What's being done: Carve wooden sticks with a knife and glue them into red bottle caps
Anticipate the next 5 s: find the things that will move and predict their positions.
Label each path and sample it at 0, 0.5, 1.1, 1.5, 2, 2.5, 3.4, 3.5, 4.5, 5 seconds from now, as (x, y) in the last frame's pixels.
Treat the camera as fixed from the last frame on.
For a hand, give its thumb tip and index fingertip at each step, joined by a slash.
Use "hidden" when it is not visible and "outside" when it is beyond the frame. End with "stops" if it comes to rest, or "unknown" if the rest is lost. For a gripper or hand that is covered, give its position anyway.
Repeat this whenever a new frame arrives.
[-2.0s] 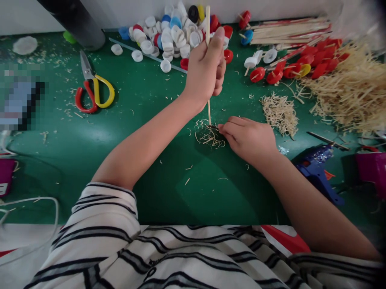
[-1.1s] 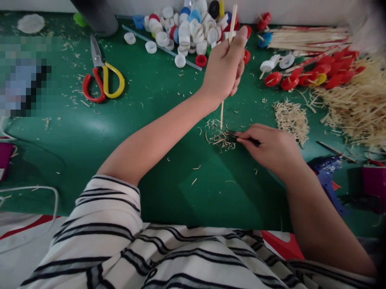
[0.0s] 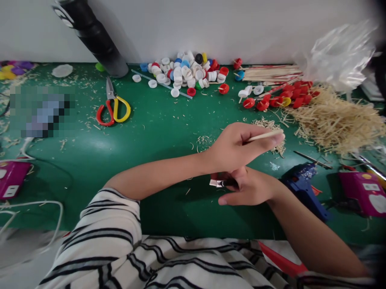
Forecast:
pale wooden stick: (255, 138) (253, 126) (214, 110) (212, 111) stops
small dark knife: (225, 184) (221, 173) (232, 149) (230, 149) (226, 149) (225, 149) stops
left hand: (297, 137)/(247, 154) (297, 118)/(246, 150) (224, 66)/(216, 106) (224, 67)/(215, 106) (230, 73)/(215, 107) (227, 77)/(216, 108) (229, 81)/(215, 108) (228, 81)/(215, 108) (227, 78)/(215, 108) (223, 79)/(214, 108)
right hand: (218, 204)/(210, 179) (215, 189)/(208, 162) (228, 151)/(226, 149) (230, 150)/(223, 146) (223, 148)/(239, 157) (221, 149)/(237, 157) (220, 152)/(233, 162) (220, 152)/(233, 162) (220, 150)/(236, 157) (219, 152)/(234, 155)

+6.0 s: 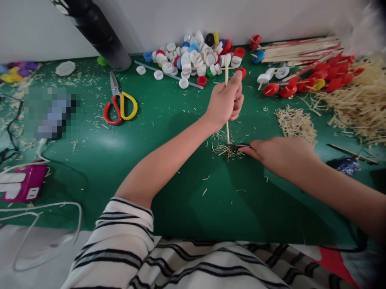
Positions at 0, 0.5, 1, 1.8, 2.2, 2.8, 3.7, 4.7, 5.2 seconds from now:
pale wooden stick: (227, 103) (234, 100) (241, 100) (239, 100) (239, 99) (243, 99) (239, 100) stops
small dark knife: (242, 146) (257, 153) (245, 146) (241, 146) (240, 147) (240, 135) (241, 147) (237, 143) (237, 148)
left hand: (247, 63)/(230, 98) (262, 65)/(236, 98) (277, 58)/(243, 102) (274, 54)/(241, 101) (270, 58)/(242, 100) (277, 57)/(244, 102) (274, 49)/(241, 102) (264, 56)/(240, 100) (276, 52)/(241, 101)
right hand: (240, 150)/(257, 155) (257, 157)/(275, 166) (248, 149)/(252, 149) (248, 147)/(245, 152) (246, 147)/(244, 152) (247, 138)/(246, 146) (246, 147)/(242, 151) (243, 145)/(242, 149) (243, 150)/(244, 154)

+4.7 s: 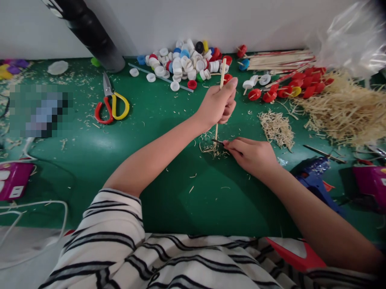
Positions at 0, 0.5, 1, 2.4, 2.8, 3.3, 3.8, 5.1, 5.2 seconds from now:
left hand: (241, 65)/(223, 103) (250, 61)/(224, 104) (242, 62)/(223, 103) (240, 59)/(222, 104) (241, 73)/(225, 102) (235, 76)/(223, 100) (234, 79)/(224, 100) (231, 84)/(227, 97) (231, 82)/(226, 97)

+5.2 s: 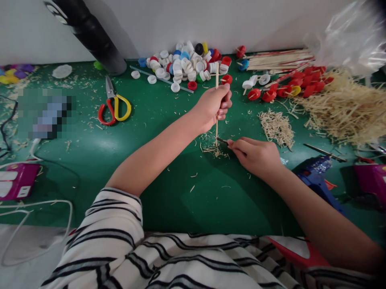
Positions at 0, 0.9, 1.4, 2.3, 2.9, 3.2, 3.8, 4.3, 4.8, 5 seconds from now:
small dark knife: (226, 142) (223, 148) (229, 137) (224, 137) (222, 141) (221, 146) (225, 136) (225, 133) (222, 144) (221, 147)
left hand: (230, 83)/(225, 97) (230, 82)/(222, 97) (239, 79)/(230, 100) (234, 79)/(230, 101) (234, 77)/(230, 104) (238, 82)/(229, 105) (243, 83)/(228, 106) (242, 87)/(228, 106) (240, 85)/(229, 105) (236, 86)/(230, 105)
right hand: (231, 145)/(232, 149) (228, 150)/(229, 154) (231, 138)/(225, 133) (229, 141)/(226, 141) (228, 145)/(224, 145) (227, 147)/(225, 149) (231, 141)/(228, 143) (229, 136)/(226, 137) (228, 145)/(227, 148) (227, 148)/(225, 150)

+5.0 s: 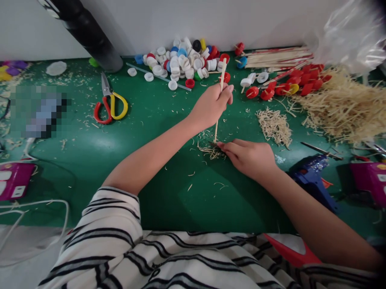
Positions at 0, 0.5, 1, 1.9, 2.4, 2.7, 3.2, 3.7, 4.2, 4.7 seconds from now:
small dark knife: (219, 145) (222, 136) (220, 137) (221, 141) (220, 140) (219, 140) (218, 146) (223, 134) (218, 147) (218, 147)
left hand: (234, 84)/(228, 103) (234, 84)/(228, 105) (229, 89)/(226, 104) (227, 92)/(223, 100) (228, 92)/(224, 101) (229, 92)/(225, 98) (229, 93)/(225, 101) (231, 95)/(229, 103) stops
right hand: (224, 147)/(223, 149) (228, 138)/(225, 141) (226, 141)/(224, 142) (228, 145)/(226, 146) (226, 143)/(225, 145) (226, 142)/(224, 143) (225, 149)/(224, 150) (227, 138)/(226, 141) (224, 148)/(224, 150) (223, 147)/(223, 149)

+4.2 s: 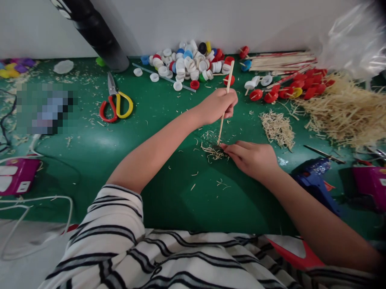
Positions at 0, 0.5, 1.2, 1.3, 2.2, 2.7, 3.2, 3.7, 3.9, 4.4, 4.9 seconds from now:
small dark knife: (221, 148) (221, 148) (222, 142) (221, 148) (222, 147) (220, 148) (223, 139) (221, 149) (224, 135) (221, 149) (223, 142)
left hand: (236, 97)/(231, 104) (235, 98)/(231, 105) (234, 100)/(231, 107) (234, 100)/(231, 108) (235, 101)/(231, 108) (233, 102)/(228, 108) (232, 103)/(227, 108) (232, 103)/(228, 109) (233, 103)/(230, 109) (231, 101)/(229, 107) (230, 101)/(227, 108)
right hand: (227, 149)/(226, 151) (227, 148)/(226, 150) (228, 146)/(228, 148) (226, 150)/(227, 152) (228, 148)/(226, 149) (226, 149)/(225, 151) (229, 143)/(228, 145) (228, 151)/(224, 150) (228, 141)/(228, 142) (228, 150)/(227, 152) (227, 145)/(226, 146)

